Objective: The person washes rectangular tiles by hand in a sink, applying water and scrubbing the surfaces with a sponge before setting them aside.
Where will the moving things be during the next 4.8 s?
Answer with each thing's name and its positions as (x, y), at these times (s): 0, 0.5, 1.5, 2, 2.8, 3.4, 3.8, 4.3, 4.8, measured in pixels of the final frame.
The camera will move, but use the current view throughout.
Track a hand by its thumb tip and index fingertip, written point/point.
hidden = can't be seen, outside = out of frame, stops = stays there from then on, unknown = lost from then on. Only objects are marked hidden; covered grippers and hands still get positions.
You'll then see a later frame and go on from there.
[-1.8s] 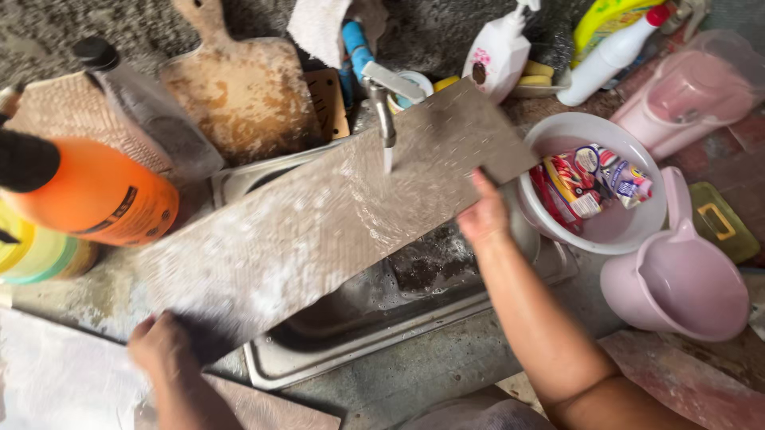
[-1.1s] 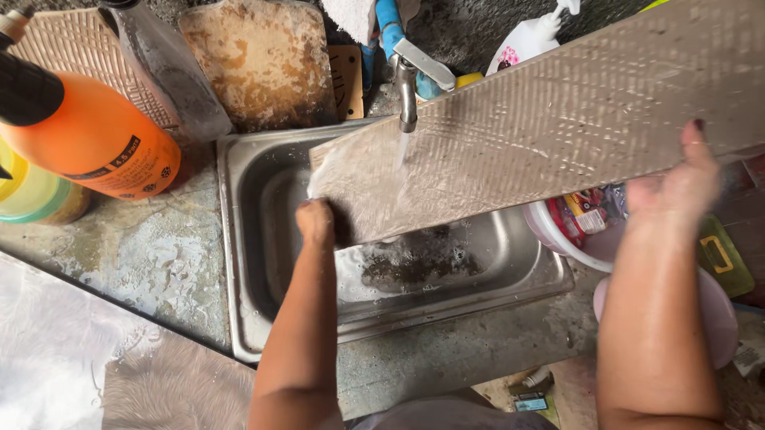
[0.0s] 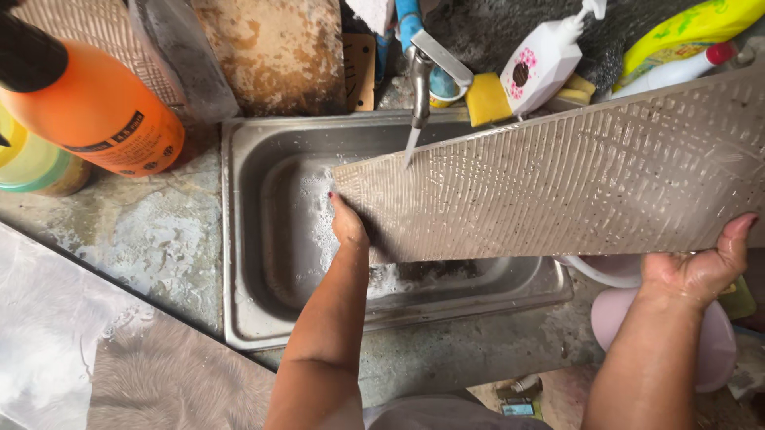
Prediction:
long beige patterned tile: (556, 182) (540, 191) (546, 219) (556, 216) (499, 198) (337, 237) (296, 230) (299, 233) (322, 216)
left hand: (332, 193)/(346, 213) (308, 193)/(323, 180) (359, 174)/(353, 179) (363, 173)/(346, 183) (268, 201)/(275, 201) (115, 271)/(128, 262) (78, 256)/(92, 246) (98, 249)/(111, 237) (157, 218)/(164, 211)
right hand: (754, 219)/(737, 181) outside/(735, 186) (731, 167)/(722, 169) (729, 113)/(718, 123) (621, 120)/(614, 120) (471, 127)/(457, 122) (465, 146)/(447, 132) (471, 184)/(458, 179) (461, 185)/(470, 184)

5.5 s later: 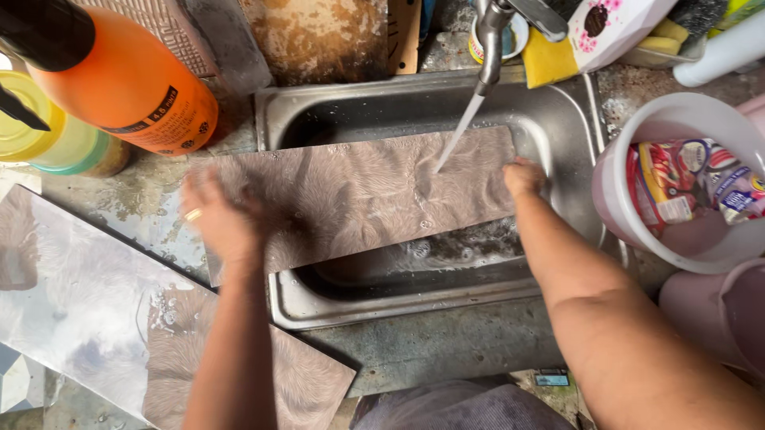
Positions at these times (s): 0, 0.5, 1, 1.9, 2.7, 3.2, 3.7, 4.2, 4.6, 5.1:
long beige patterned tile: (359, 199) (342, 193) (342, 193) (369, 174) (412, 144) (401, 150) (375, 154) (455, 134) (552, 136) (628, 121)
left hand: (245, 189)/(210, 167) (415, 128)/(428, 129) (454, 121)/(457, 125) (441, 107)/(403, 116) (468, 65)/(422, 84) (467, 69)/(421, 78) (427, 65)/(383, 84) (491, 49)/(450, 58) (612, 50)/(552, 44) (621, 47)/(556, 88)
right hand: (505, 167)/(513, 161) (431, 107)/(431, 116) (440, 97)/(427, 115) (490, 190)/(474, 194) (502, 163)/(480, 161) (503, 161)/(484, 152) (473, 152)/(451, 146) (555, 141)/(526, 131) (661, 154)/(624, 143) (672, 152)/(636, 136)

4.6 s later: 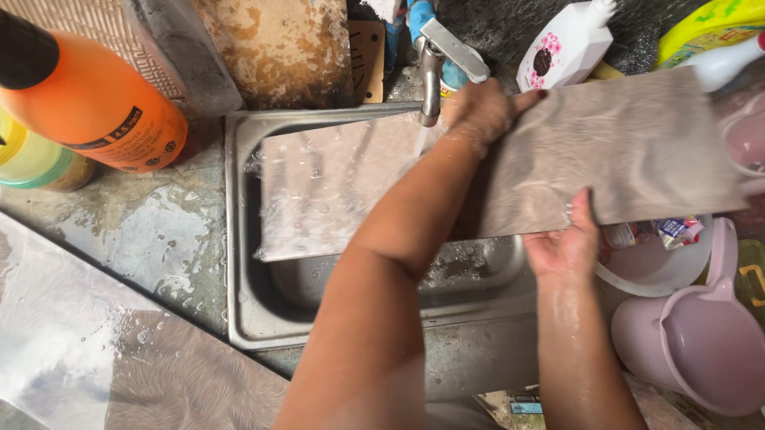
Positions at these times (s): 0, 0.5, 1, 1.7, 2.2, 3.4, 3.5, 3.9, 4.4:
long beige patterned tile: (490, 167) (552, 156) (544, 158) (517, 161) (511, 156) (472, 167) (443, 176) (298, 245) (225, 247)
left hand: (545, 95)/(498, 88) (548, 93)/(501, 125) (479, 118)/(452, 98) (470, 149)/(437, 118) (470, 148)/(443, 121) (249, 198)/(249, 212) (216, 208)/(225, 225) (59, 327)/(67, 339) outside/(1, 380)
right hand: (590, 187)/(560, 177) (596, 186)/(568, 170) (558, 187)/(542, 170) (552, 186)/(539, 170) (548, 183)/(533, 167) (563, 177)/(551, 162) (539, 182)/(528, 171) (422, 219)/(411, 207) (404, 195)/(368, 189)

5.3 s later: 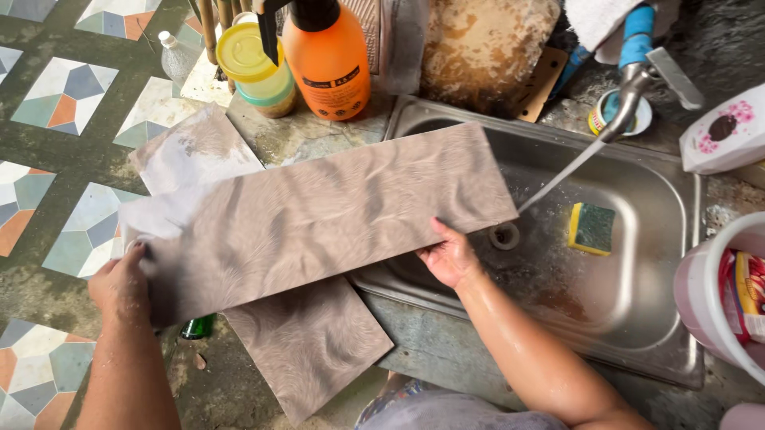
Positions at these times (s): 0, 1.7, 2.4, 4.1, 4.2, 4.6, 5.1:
long beige patterned tile: (317, 221) (270, 195) (284, 200) stops
yellow and green sponge: (591, 228) (591, 228) (591, 228) (594, 208) (595, 196) (564, 186) (613, 218)
right hand: (434, 219)/(420, 216) (374, 198)/(389, 223) (577, 143)/(548, 141) (563, 216)/(598, 193) (588, 192)/(614, 184) (574, 164)/(558, 163) (540, 203)/(536, 198)

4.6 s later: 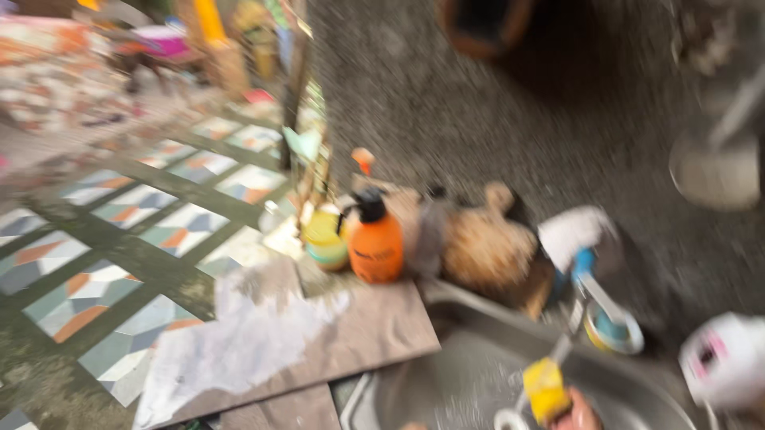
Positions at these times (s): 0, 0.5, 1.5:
yellow and green sponge: (545, 389) outside outside
left hand: (431, 416)/(419, 429) (480, 355)/(473, 377) (538, 379)/(549, 385)
right hand: (560, 376)/(548, 373) (530, 408)/(529, 404) (568, 386)/(560, 390)

